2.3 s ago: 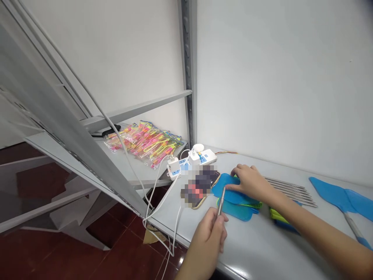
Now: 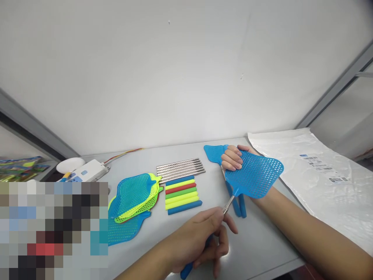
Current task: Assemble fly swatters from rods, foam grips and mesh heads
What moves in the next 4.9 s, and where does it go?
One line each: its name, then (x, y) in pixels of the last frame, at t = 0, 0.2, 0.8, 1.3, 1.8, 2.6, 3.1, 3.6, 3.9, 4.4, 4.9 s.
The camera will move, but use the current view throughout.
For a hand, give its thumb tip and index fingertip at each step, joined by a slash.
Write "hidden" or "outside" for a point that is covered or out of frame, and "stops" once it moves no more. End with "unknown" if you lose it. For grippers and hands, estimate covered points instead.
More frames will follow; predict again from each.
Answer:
metal rod with blue grip: (213, 231) (211, 230) (210, 231) (209, 230) (208, 230) (208, 232) (208, 232) (207, 233) (207, 235) (199, 231) (185, 217)
blue mesh swatter head: (254, 174) (254, 173) (253, 173) (252, 175) (250, 174) (249, 174) (248, 174) (243, 178) (242, 178) (238, 171) (215, 147)
left hand: (224, 209)/(236, 233) (221, 207)/(233, 230) (221, 207)/(233, 231) (221, 207)/(235, 233) (220, 207)/(234, 231) (219, 206)/(233, 229) (222, 207)/(230, 226) (219, 206)/(224, 228) (221, 206)/(223, 229) (217, 204)/(216, 223) (197, 185)/(203, 205)
right hand: (236, 143)/(244, 156) (237, 144)/(245, 156) (236, 143)/(244, 156) (234, 147)/(244, 157) (236, 151)/(241, 158) (234, 152)/(240, 159) (234, 151)/(240, 159) (232, 155)/(237, 166) (233, 156)/(235, 167) (235, 149)/(232, 162) (206, 172)/(211, 177)

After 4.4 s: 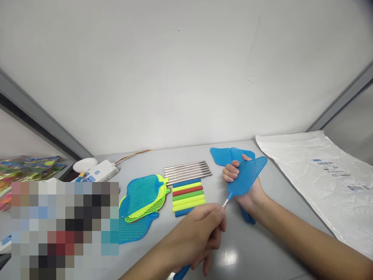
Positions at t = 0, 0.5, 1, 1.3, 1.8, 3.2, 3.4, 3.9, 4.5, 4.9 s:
metal rod with blue grip: (207, 236) (193, 221) (192, 219) (193, 219) (193, 225) (209, 203) (207, 202) (208, 200) (208, 202) (193, 213)
blue mesh swatter head: (247, 176) (223, 151) (222, 157) (221, 157) (220, 163) (252, 129) (246, 132) (249, 132) (246, 132) (224, 149)
left hand: (225, 209)/(224, 229) (205, 188)/(211, 209) (208, 190)/(207, 207) (208, 190)/(209, 206) (206, 188)/(211, 204) (213, 192)/(213, 215) (213, 195)/(210, 218) (211, 194)/(208, 219) (210, 194)/(207, 216) (205, 186)/(210, 206)
right hand: (243, 153)/(241, 166) (214, 176)/(219, 182) (211, 175)/(222, 184) (208, 176)/(216, 185) (206, 181)/(213, 188) (246, 138)/(238, 144) (242, 141)/(232, 144) (245, 139)/(237, 144) (239, 143)/(231, 150) (214, 166)/(204, 173)

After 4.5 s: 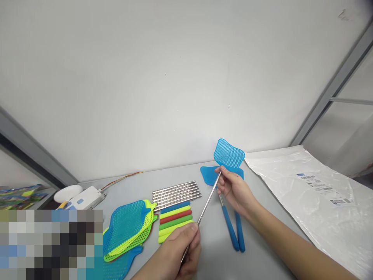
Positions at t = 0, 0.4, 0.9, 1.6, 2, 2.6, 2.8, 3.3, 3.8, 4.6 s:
metal rod with blue grip: (195, 230) (178, 245) (174, 266) (170, 268) (171, 262) (171, 259) (172, 258) (174, 264) (173, 263) (193, 220)
blue mesh swatter head: (228, 155) (209, 173) (205, 184) (204, 184) (209, 179) (210, 177) (211, 177) (209, 178) (209, 174) (247, 147)
left hand: (197, 221)/(195, 247) (192, 213)/(195, 235) (193, 213)/(196, 233) (191, 213)/(196, 230) (192, 213)/(192, 234) (191, 214)/(192, 236) (192, 216)/(193, 235) (193, 216)/(196, 234) (193, 214)/(202, 233) (192, 220)/(196, 237)
right hand: (223, 166)/(216, 172) (199, 190)/(191, 198) (198, 194)/(204, 199) (195, 199)/(197, 208) (200, 192)/(200, 199) (201, 190)/(197, 196) (204, 188)/(199, 196) (201, 193)/(197, 200) (205, 185)/(199, 191) (234, 160)/(230, 167)

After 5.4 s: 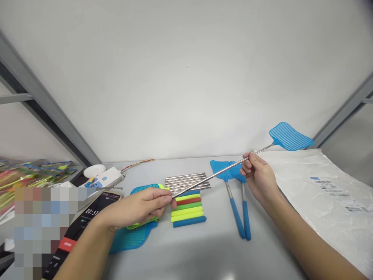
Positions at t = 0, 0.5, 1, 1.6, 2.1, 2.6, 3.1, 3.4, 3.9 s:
metal rod with blue grip: (199, 184) (195, 196) (192, 191) (194, 194) (195, 198) (204, 199) (244, 200) (258, 202) (255, 209)
blue mesh swatter head: (290, 137) (258, 161) (254, 156) (237, 157) (236, 163) (229, 152) (253, 149) (259, 160) (260, 176)
left hand: (173, 197)/(175, 210) (189, 197)/(189, 211) (185, 197)/(185, 209) (194, 191)/(199, 205) (196, 193)/(201, 208) (211, 204)/(209, 201) (225, 233)/(230, 234) (221, 234)/(224, 235) (254, 260)/(262, 219)
right hand: (250, 152)/(246, 157) (208, 183)/(202, 188) (231, 166)/(222, 171) (233, 164)/(220, 166) (234, 162)/(236, 171) (209, 182)/(208, 190) (241, 179)/(244, 192) (254, 182)/(261, 198) (253, 194)/(259, 208)

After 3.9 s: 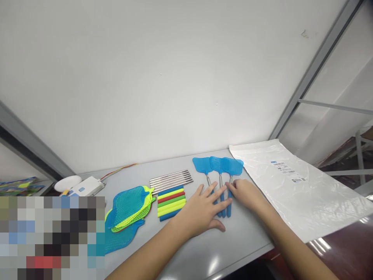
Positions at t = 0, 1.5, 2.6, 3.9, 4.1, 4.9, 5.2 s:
metal rod with blue grip: (230, 195) (225, 189) (225, 193) stops
blue mesh swatter head: (232, 166) (222, 162) stops
telescopic metal rod: hidden hidden (173, 175) (211, 166) (220, 171) (211, 178) (211, 178)
blue foam grip: (170, 215) (170, 215) (177, 221) (186, 212) (190, 210) (189, 213) (189, 214)
left hand: (227, 233)/(232, 200) (229, 209)/(225, 187) (173, 228)/(170, 226) (196, 210)/(191, 212) (195, 208)/(193, 215) (197, 209)/(196, 215) (197, 210)/(196, 216)
right hand: (227, 182)/(233, 193) (222, 177)/(226, 185) (170, 176)/(173, 177) (211, 165)/(207, 169) (220, 167)/(214, 174) (211, 173)/(207, 181) (211, 174)/(208, 181)

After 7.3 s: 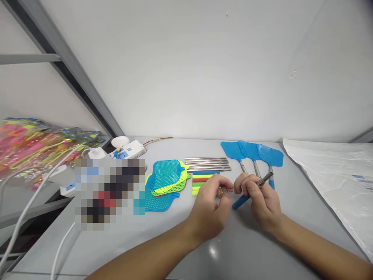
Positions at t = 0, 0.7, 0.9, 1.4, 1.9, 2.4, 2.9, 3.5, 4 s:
telescopic metal rod: (256, 187) (199, 176) (185, 174) (199, 180) (226, 194) (233, 196) stops
blue foam grip: (240, 202) hidden hidden hidden hidden hidden hidden (215, 243) (209, 246)
blue mesh swatter head: (167, 173) (167, 173) (167, 173) (165, 169) (204, 162) (252, 154) (251, 155) (248, 156) (247, 158)
left hand: (227, 192)/(232, 191) (203, 173)/(209, 181) (185, 170)/(198, 184) (197, 177)/(208, 194) (229, 193)/(236, 204) (237, 197)/(243, 211) (237, 196)/(242, 211) (236, 195)/(244, 213) (234, 191)/(232, 211)
right hand: (250, 184)/(246, 197) (203, 152)/(184, 163) (172, 153)/(174, 156) (161, 162)/(170, 161) unknown

